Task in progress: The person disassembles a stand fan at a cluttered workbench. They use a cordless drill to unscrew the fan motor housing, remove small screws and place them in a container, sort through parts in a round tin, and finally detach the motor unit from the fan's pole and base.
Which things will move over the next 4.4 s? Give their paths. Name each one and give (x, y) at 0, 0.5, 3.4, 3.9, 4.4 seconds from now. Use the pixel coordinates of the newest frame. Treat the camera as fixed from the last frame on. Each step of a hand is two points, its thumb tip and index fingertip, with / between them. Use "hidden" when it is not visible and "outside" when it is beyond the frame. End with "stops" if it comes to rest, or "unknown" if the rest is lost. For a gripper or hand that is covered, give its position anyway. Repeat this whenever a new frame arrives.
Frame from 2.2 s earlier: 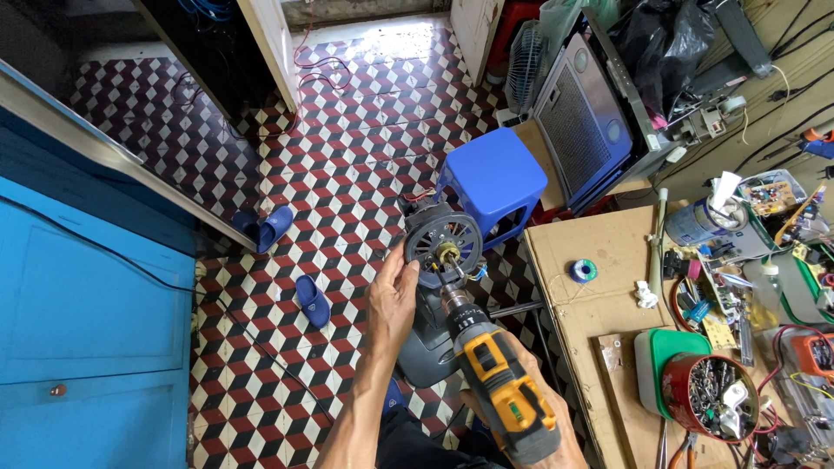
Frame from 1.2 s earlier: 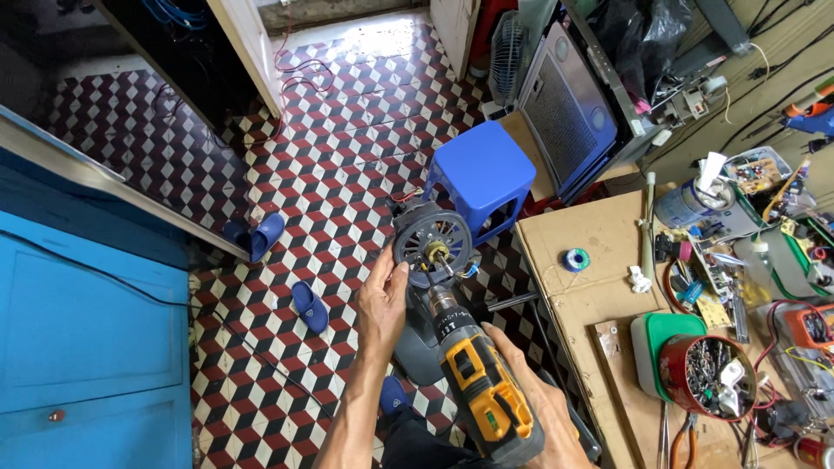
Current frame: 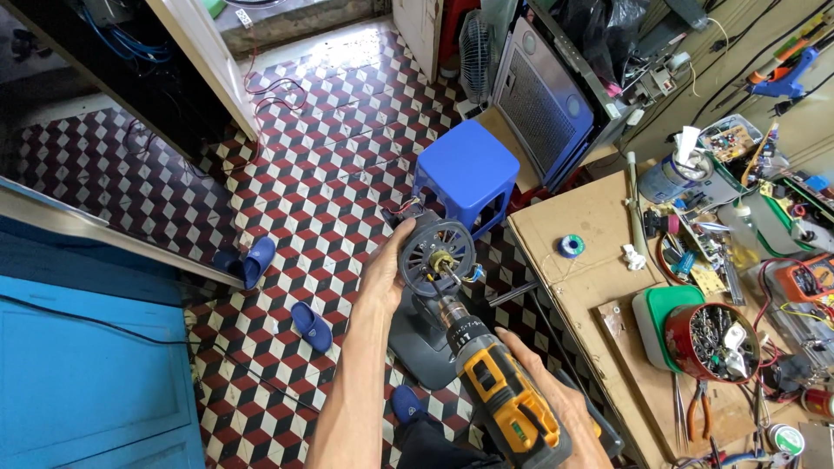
yellow and black cordless drill: (502, 387) (502, 389) hidden hidden (588, 402)
left hand: (409, 224)/(417, 235) (407, 224)/(416, 235) (576, 328)/(579, 330) (532, 322)/(532, 323) (523, 316)/(530, 315)

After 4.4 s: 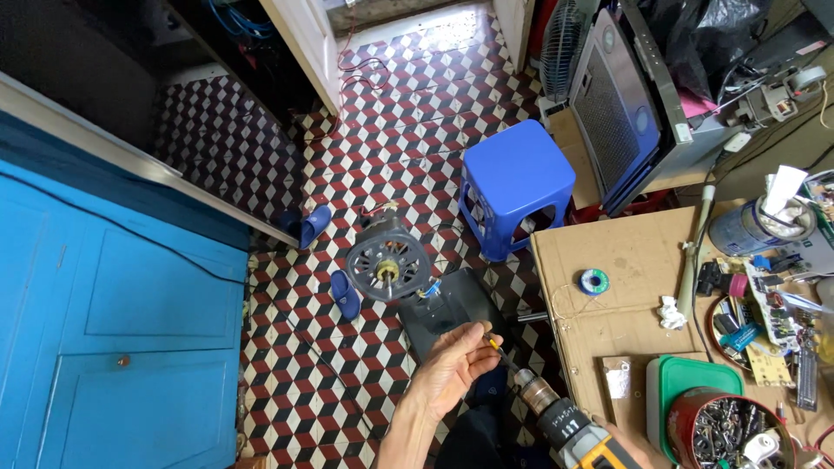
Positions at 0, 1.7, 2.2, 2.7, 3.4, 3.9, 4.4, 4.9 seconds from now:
yellow and black cordless drill: (586, 443) hidden hidden hidden outside outside outside outside
left hand: (477, 327)/(487, 329) (447, 323)/(465, 327) (464, 318)/(479, 325) (577, 395)/(579, 400) (776, 460)/(767, 448) (798, 460)/(795, 446) outside/(773, 462) outside

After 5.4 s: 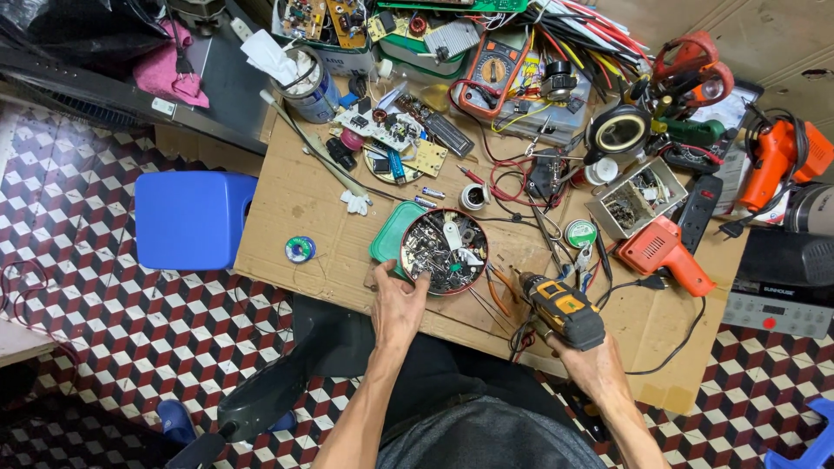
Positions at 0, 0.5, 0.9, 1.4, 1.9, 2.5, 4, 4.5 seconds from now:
yellow and black cordless drill: (563, 307) (563, 304) (564, 306) (566, 308) (565, 313) (566, 315) (594, 280) (645, 290)
round red tin of screws: (443, 251) (441, 251) (418, 245) stops
left hand: (426, 277)/(390, 260) (416, 282)/(399, 260) (394, 276)/(383, 254) (410, 286)/(376, 260) (443, 292)/(396, 266) (386, 278)/(376, 257) (520, 269)/(521, 254) (557, 233)/(553, 231)
right hand: (550, 338)/(559, 321) (549, 334)/(558, 316) (550, 339)/(559, 322) (553, 339)/(561, 329) (552, 342)/(562, 330) (553, 343)/(563, 330) (583, 308)/(593, 300) (622, 308)/(630, 297)

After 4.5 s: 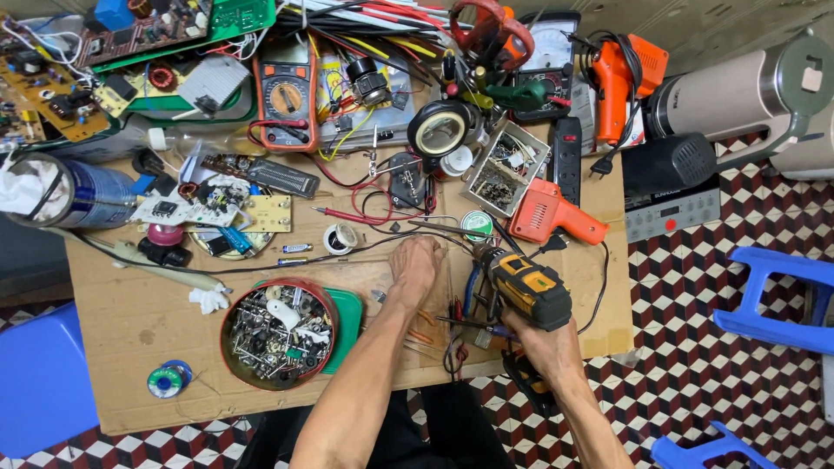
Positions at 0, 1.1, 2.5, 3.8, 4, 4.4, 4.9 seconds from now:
yellow and black cordless drill: (526, 285) (532, 350) (476, 263) (471, 268) stops
left hand: (439, 251)/(436, 250) (375, 232)/(370, 233) (335, 242)/(333, 238) (264, 239)/(271, 246) (269, 237)/(274, 242) stops
right hand: (508, 316)/(515, 298) (514, 382)/(515, 373) (462, 301)/(472, 285) (347, 260)/(345, 258) (348, 257)/(349, 255) (347, 255)/(333, 252) (340, 252)/(337, 247)

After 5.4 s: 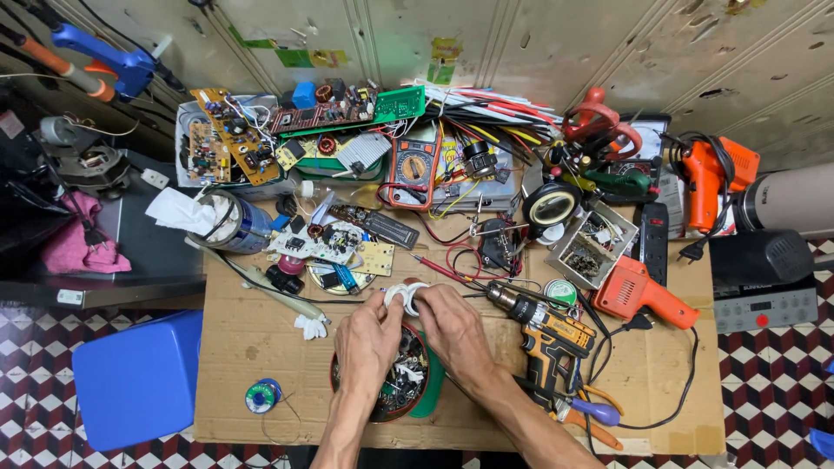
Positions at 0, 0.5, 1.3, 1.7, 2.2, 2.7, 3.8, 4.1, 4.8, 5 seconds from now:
small white-rimmed jar: (417, 298) (449, 368) (437, 399) (441, 356) (420, 278) (428, 285) stops
white jar lid: (396, 297) (411, 361) (435, 395) (439, 359) (419, 274) (428, 282) stops
left hand: (397, 296)/(394, 300) (414, 366)/(418, 353) (435, 413)/(420, 357) (434, 387)/(399, 340) (307, 406)/(306, 396) (343, 337)/(338, 333) (350, 407)/(350, 390) (373, 404)/(371, 389) (380, 405)/(380, 389) (396, 415)/(395, 397)
right hand: (420, 306)/(418, 293) (441, 394)/(446, 332) (425, 417)/(426, 367) (425, 374)/(438, 327) (412, 295)/(421, 259) (478, 349)/(499, 303) (529, 426)/(546, 390) (546, 424)/(565, 399) stops

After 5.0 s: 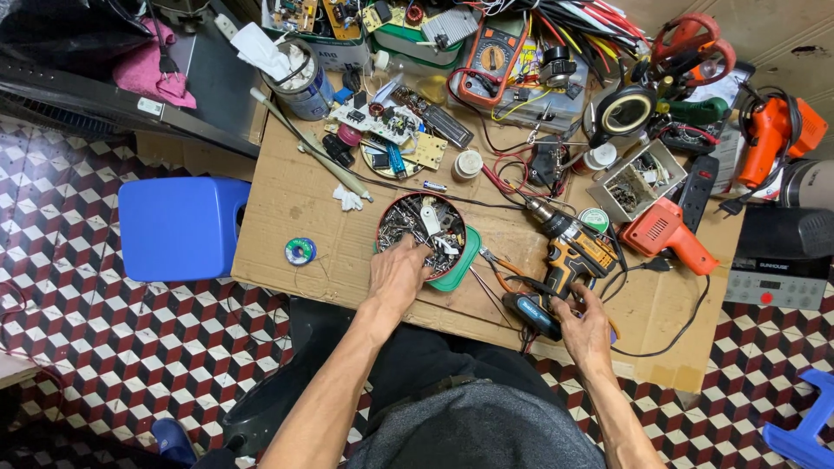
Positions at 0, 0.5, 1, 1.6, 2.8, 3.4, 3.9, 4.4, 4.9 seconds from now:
left hand: (427, 269)/(428, 254) (406, 253)/(406, 242) (423, 265)/(414, 261) (416, 248)/(412, 241) (410, 257)/(408, 245) (405, 253)/(408, 244) (343, 253)/(344, 246) (377, 267)/(370, 246) (399, 256)/(389, 224)
right hand: (555, 300)/(574, 285) (556, 299)/(574, 284) (556, 298)/(575, 283) (557, 298)/(578, 282) (557, 298)/(575, 282) (557, 297)/(576, 282) (558, 299)/(576, 284) (464, 268)/(466, 246) (422, 256)/(414, 238)

